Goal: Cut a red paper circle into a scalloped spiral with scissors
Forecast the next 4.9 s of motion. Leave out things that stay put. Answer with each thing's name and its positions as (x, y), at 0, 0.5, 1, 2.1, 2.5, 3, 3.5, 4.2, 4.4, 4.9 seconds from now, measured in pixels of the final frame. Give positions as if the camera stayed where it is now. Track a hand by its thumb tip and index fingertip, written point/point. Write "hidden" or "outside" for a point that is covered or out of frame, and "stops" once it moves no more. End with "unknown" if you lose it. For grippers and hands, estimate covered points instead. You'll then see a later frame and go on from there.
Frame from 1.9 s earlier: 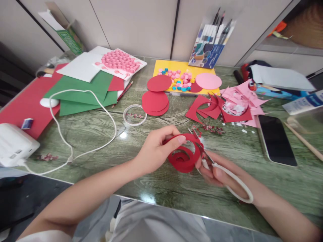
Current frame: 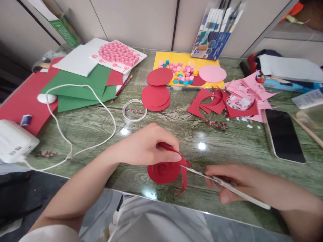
red paper spiral: (166, 169) (162, 175) (176, 164) (181, 165) (181, 165) (181, 163) (182, 155) (176, 154) (170, 155) (163, 161)
white-handled scissors: (215, 179) (214, 184) (223, 171) (223, 170) (221, 168) (215, 168) (221, 170) (220, 172) (221, 174) (221, 179)
left hand: (182, 159)/(175, 166) (180, 166)/(171, 173) (190, 139)/(182, 146) (188, 134)/(181, 144) (190, 135)/(181, 145) (191, 136)/(181, 146) (188, 131)/(180, 142) (184, 130)/(179, 142) (181, 133)/(176, 144) (181, 145)/(170, 156)
right hand: (211, 199)/(216, 196) (210, 199)/(213, 197) (234, 182)/(207, 181) (233, 180)/(201, 179) (226, 172)/(200, 175) (212, 170)/(201, 174) (221, 176)/(204, 175) (219, 184)/(206, 180) (220, 185)/(207, 182) (222, 198)/(215, 193)

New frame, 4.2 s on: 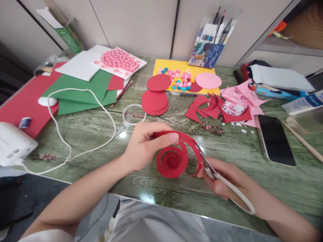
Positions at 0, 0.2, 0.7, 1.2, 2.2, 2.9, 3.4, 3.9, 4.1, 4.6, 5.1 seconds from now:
red paper spiral: (174, 157) (168, 158) (162, 164) (158, 173) (179, 165) (177, 172) (177, 173) (177, 170) (180, 170) (179, 169) (170, 164)
white-handled scissors: (216, 175) (216, 176) (216, 182) (213, 187) (222, 173) (214, 171) (214, 173) (213, 173) (213, 173) (213, 173) (214, 178)
left hand: (181, 134)/(177, 145) (179, 137)/(174, 148) (178, 149)/(168, 159) (177, 164)/(166, 171) (189, 143)/(181, 151) (192, 147)/(185, 157) (191, 144)/(186, 156) (190, 146)/(184, 158) (188, 143)/(185, 154) (185, 137)/(181, 152) (179, 144)/(171, 156)
right hand: (214, 186)/(203, 183) (215, 187)/(203, 184) (217, 199)/(211, 196) (205, 205)/(213, 204) (230, 181)/(201, 179) (223, 178)/(197, 179) (222, 182)/(196, 181) unknown

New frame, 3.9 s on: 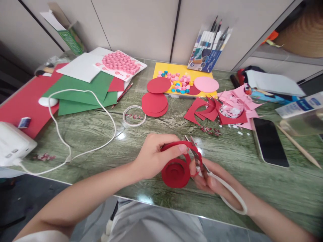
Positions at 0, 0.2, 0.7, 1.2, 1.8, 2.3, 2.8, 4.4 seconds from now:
red paper spiral: (177, 169) (179, 169) (179, 169) (169, 164) (161, 172) (156, 181) (157, 173) (177, 164)
white-handled scissors: (211, 173) (210, 173) (210, 173) (212, 177) (209, 186) (207, 193) (215, 184) hidden
left hand: (189, 146)/(183, 158) (187, 143)/(184, 155) (184, 138)/(180, 152) (178, 145)/(171, 157) (175, 162)/(157, 170) (171, 176)/(152, 173) (178, 159)/(167, 169) (188, 144)/(184, 156)

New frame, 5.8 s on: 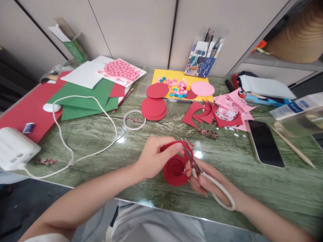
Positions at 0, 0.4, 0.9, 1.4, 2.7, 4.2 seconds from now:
red paper spiral: (177, 168) (177, 167) (179, 165) (176, 164) (139, 185) (174, 167)
white-handled scissors: (201, 173) (198, 172) (201, 171) (201, 173) (202, 194) (204, 172)
left hand: (183, 144)/(182, 157) (183, 144)/(182, 157) (182, 142)/(180, 154) (181, 142)/(176, 155) (167, 181)/(153, 188) (185, 147)/(183, 160)
right hand: (198, 175)/(189, 179) (196, 176)/(189, 179) (198, 174)/(192, 178) (200, 179)/(194, 181) (196, 206)/(203, 206) (203, 174)/(191, 179)

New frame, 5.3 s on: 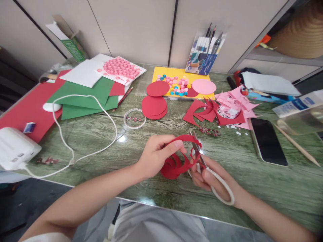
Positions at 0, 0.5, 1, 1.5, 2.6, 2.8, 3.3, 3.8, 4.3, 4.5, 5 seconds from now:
red paper spiral: (174, 164) (173, 164) (173, 162) (161, 163) (147, 177) (147, 175) (165, 168) (170, 172) (170, 174) (170, 173) (172, 172)
white-handled scissors: (206, 169) (206, 169) (205, 172) (207, 177) (204, 189) (205, 187) (213, 177) (212, 173) (209, 173) (207, 173) (203, 173)
left hand: (184, 141)/(185, 155) (182, 138)/(181, 154) (181, 138)/(175, 155) (176, 146)/(165, 161) (170, 172)/(154, 177) (171, 168)/(154, 175) (183, 150)/(173, 164) (187, 146)/(182, 162) stops
right hand: (202, 170)/(197, 177) (201, 172)/(195, 177) (203, 177)/(199, 180) (202, 186)/(206, 186) (196, 201)/(210, 201) (199, 204)/(209, 199) (212, 188)/(197, 184) (219, 180)/(196, 183) (208, 177)/(196, 183) (203, 175)/(196, 182) (199, 174)/(196, 182)

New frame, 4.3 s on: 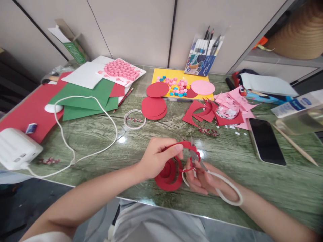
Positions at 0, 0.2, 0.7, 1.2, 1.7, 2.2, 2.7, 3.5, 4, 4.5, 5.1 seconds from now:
red paper spiral: (169, 173) (169, 172) (171, 171) (170, 169) (168, 163) (161, 166) (157, 174) (144, 183) (152, 173) (170, 172) (169, 173)
white-handled scissors: (207, 172) (205, 172) (202, 172) (201, 173) (204, 173) (205, 177) (206, 185) (205, 194) (208, 180) (209, 172) (203, 172)
left hand: (186, 145)/(181, 162) (186, 145)/(181, 162) (186, 146)/(182, 163) (185, 145)/(180, 161) (181, 145)/(173, 160) (177, 152)/(166, 164) (173, 167)/(155, 173) (169, 182)/(152, 183) (179, 160)/(167, 170) (188, 147)/(183, 160) (186, 145)/(182, 160)
right hand: (206, 176)/(195, 182) (201, 173)/(195, 181) (197, 173)/(195, 181) (199, 176)/(196, 182) (200, 178)/(198, 183) (198, 186)/(205, 186) (197, 204)/(211, 198) (197, 206)/(211, 205) (201, 200)/(199, 185) (213, 179)/(194, 181) (199, 177)/(191, 181)

